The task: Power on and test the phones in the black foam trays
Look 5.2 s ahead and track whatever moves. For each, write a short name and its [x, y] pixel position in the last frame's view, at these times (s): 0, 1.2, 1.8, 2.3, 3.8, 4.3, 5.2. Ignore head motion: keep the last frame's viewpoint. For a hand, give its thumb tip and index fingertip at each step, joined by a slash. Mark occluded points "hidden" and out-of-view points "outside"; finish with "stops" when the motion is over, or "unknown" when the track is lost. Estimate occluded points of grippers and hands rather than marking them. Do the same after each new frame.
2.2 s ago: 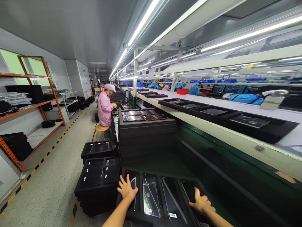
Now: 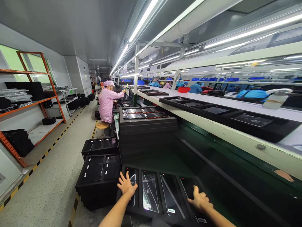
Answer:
left hand: [132, 185]/[127, 173] [149, 190]/[154, 189] stops
right hand: [190, 199]/[193, 189] [166, 192]/[175, 185] [168, 188]/[172, 187] [168, 189]/[172, 187] stops

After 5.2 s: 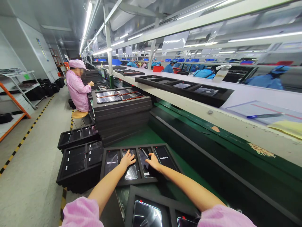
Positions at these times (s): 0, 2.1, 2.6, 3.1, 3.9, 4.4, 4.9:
black foam tray of four phones with red tabs: [139, 163] hidden outside stops
black foam tray of four phones with white labels: hidden [138, 166] [137, 166] [136, 165] [123, 158] stops

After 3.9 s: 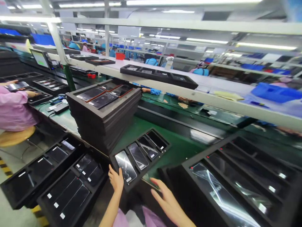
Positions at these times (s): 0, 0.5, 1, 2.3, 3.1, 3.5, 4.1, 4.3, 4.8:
left hand: [119, 167]/[111, 165] [128, 161]/[121, 151] stops
right hand: [152, 190]/[148, 179] [135, 159]/[140, 149] [135, 158]/[139, 147] [135, 158]/[139, 147] [135, 158]/[138, 148] [135, 158]/[138, 148] [135, 158]/[137, 149] [135, 158]/[138, 149] [140, 149]/[141, 143]

